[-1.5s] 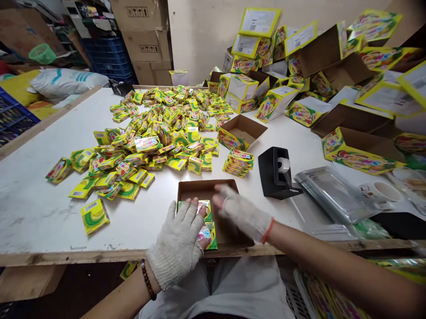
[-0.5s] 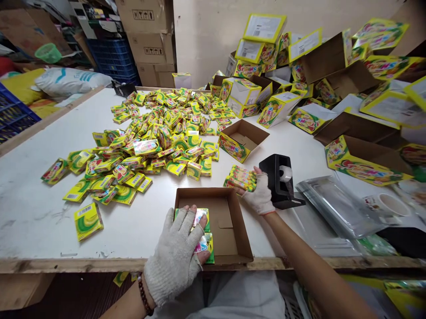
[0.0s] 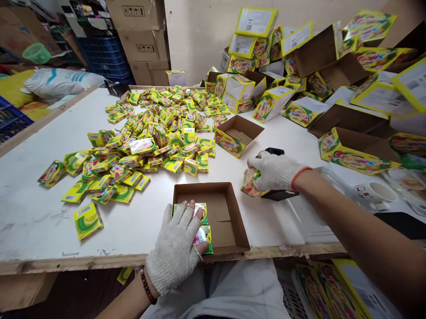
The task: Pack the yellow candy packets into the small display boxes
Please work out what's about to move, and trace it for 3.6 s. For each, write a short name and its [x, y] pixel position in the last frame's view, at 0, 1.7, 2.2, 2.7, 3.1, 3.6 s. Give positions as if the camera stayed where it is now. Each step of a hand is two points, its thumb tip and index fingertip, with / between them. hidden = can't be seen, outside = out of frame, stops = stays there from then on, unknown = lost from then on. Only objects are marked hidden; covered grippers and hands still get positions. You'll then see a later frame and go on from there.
stack of yellow candy packets: [253, 183] hidden [194, 190] [192, 192] [203, 191] [203, 192]
left hand: [206, 241]/[202, 214] [211, 234]/[199, 202] [205, 240]/[199, 215] [206, 241]/[200, 219] [211, 241]/[200, 216] [210, 237]/[201, 215]

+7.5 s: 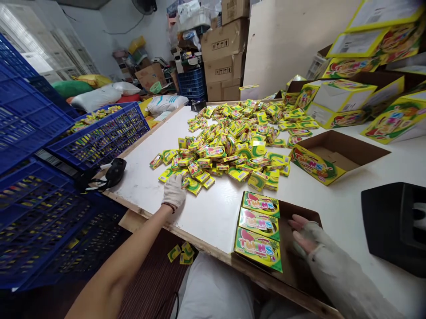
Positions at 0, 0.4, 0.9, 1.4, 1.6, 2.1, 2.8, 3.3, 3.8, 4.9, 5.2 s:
bunch of yellow candy packets: hidden [256, 220] [263, 225] [255, 212] [288, 223] [382, 279] [310, 264] [292, 272] hidden [297, 272] [297, 272]
small bunch of yellow candy packets: hidden hidden hidden hidden hidden hidden hidden hidden hidden [262, 197] [246, 192]
left hand: [184, 183]/[185, 180] [239, 238]/[249, 227] [194, 193]/[195, 180] [235, 200]/[245, 196] [261, 216]/[265, 224] [272, 274]/[282, 252] [263, 263]/[276, 251] [266, 266]/[274, 251] [253, 246]/[263, 227] [220, 193]/[220, 184] [232, 185]/[242, 185]
right hand: [289, 227]/[286, 215] [253, 212]/[242, 209] [258, 220]/[251, 211] [258, 208]/[251, 197] [288, 221]/[280, 207] [383, 291]/[367, 272] [319, 270]/[311, 260] [300, 277]/[287, 264] unknown

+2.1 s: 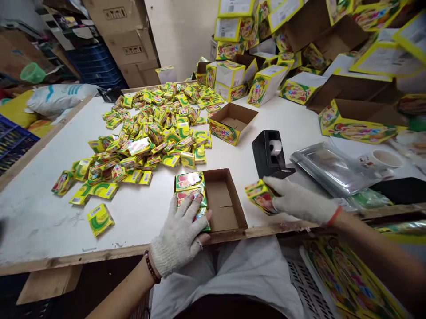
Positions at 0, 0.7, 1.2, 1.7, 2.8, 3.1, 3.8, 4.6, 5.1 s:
bunch of yellow candy packets: [262, 196] [230, 210] [224, 222] hidden [225, 221] stops
small bunch of yellow candy packets: hidden hidden hidden hidden [183, 177] [166, 179] [184, 197] [221, 201] [219, 203]
left hand: [208, 235]/[211, 213] [202, 230]/[208, 214] [203, 231]/[207, 215] [187, 224]/[191, 203] [157, 188]/[155, 178] [149, 178]/[167, 172] [180, 201]/[167, 174] [206, 219]/[201, 197] [164, 198]/[159, 181]
right hand: [262, 203]/[256, 196] [235, 211]/[229, 207] [228, 223]/[221, 218] unknown

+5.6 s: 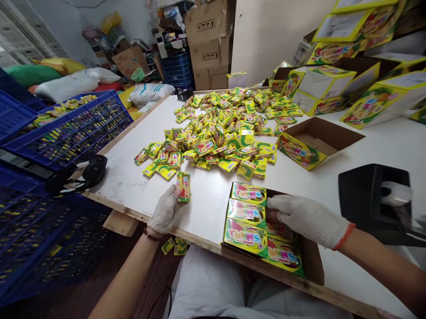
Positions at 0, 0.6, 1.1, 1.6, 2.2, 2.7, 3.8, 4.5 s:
yellow candy packet: [183, 187] [287, 202] [277, 209] hidden hidden [284, 208] hidden hidden
yellow candy packet: hidden [250, 168] [250, 168] [250, 168] [249, 170] [274, 167] [280, 203] [268, 207]
left hand: [182, 186]/[186, 183] [265, 218]/[259, 195] [263, 226]/[255, 199] [264, 226]/[257, 200] [249, 179]/[254, 173] [256, 165]/[264, 164] [266, 208]/[268, 192] [268, 215]/[269, 197]
right hand: [275, 212]/[266, 215] [301, 199]/[290, 198] [277, 204]/[277, 203] unknown

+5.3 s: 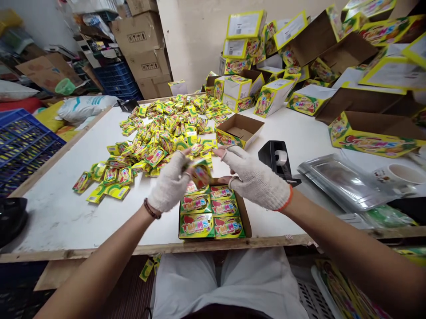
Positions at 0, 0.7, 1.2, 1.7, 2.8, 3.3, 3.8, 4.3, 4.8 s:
yellow candy packet: [199, 173] [228, 208] [229, 226] hidden [230, 226] stops
yellow candy packet: hidden hidden [186, 163] [197, 170] [222, 204] stops
yellow candy packet: hidden hidden hidden hidden [188, 162] [191, 147] [220, 174] [216, 185] [214, 186]
left hand: [190, 166]/[191, 150] [199, 169]/[199, 171] [186, 167]/[186, 163] [186, 169]/[181, 162] [188, 168]/[191, 164] [189, 149]/[186, 148] [213, 204]/[210, 191] [211, 211]/[210, 192] [178, 169]/[181, 165]
right hand: [223, 174]/[210, 158] [236, 203]/[230, 205] [238, 219]/[229, 217] unknown

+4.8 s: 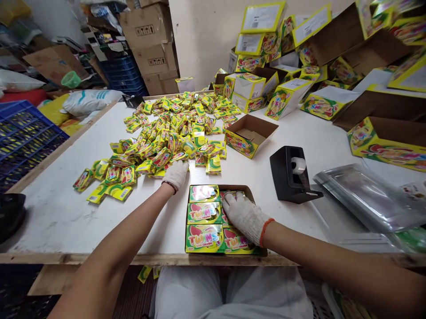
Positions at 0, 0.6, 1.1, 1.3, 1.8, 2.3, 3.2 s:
yellow candy packet: hidden hidden [221, 179] [238, 206] [231, 220] [233, 216] hidden
yellow candy packet: hidden hidden hidden hidden [166, 159] [211, 180] [240, 208]
left hand: [184, 171]/[187, 167] [192, 166]/[184, 160] [220, 185]/[221, 184] [177, 163]/[176, 156] [164, 162]/[162, 159] [205, 185]/[204, 178] [170, 167]/[165, 166]
right hand: [232, 206]/[224, 200] [227, 199]/[221, 203] [223, 174]/[221, 173] [244, 203]/[241, 199] [240, 232]/[230, 231] [242, 214]/[235, 212] [245, 202]/[238, 205]

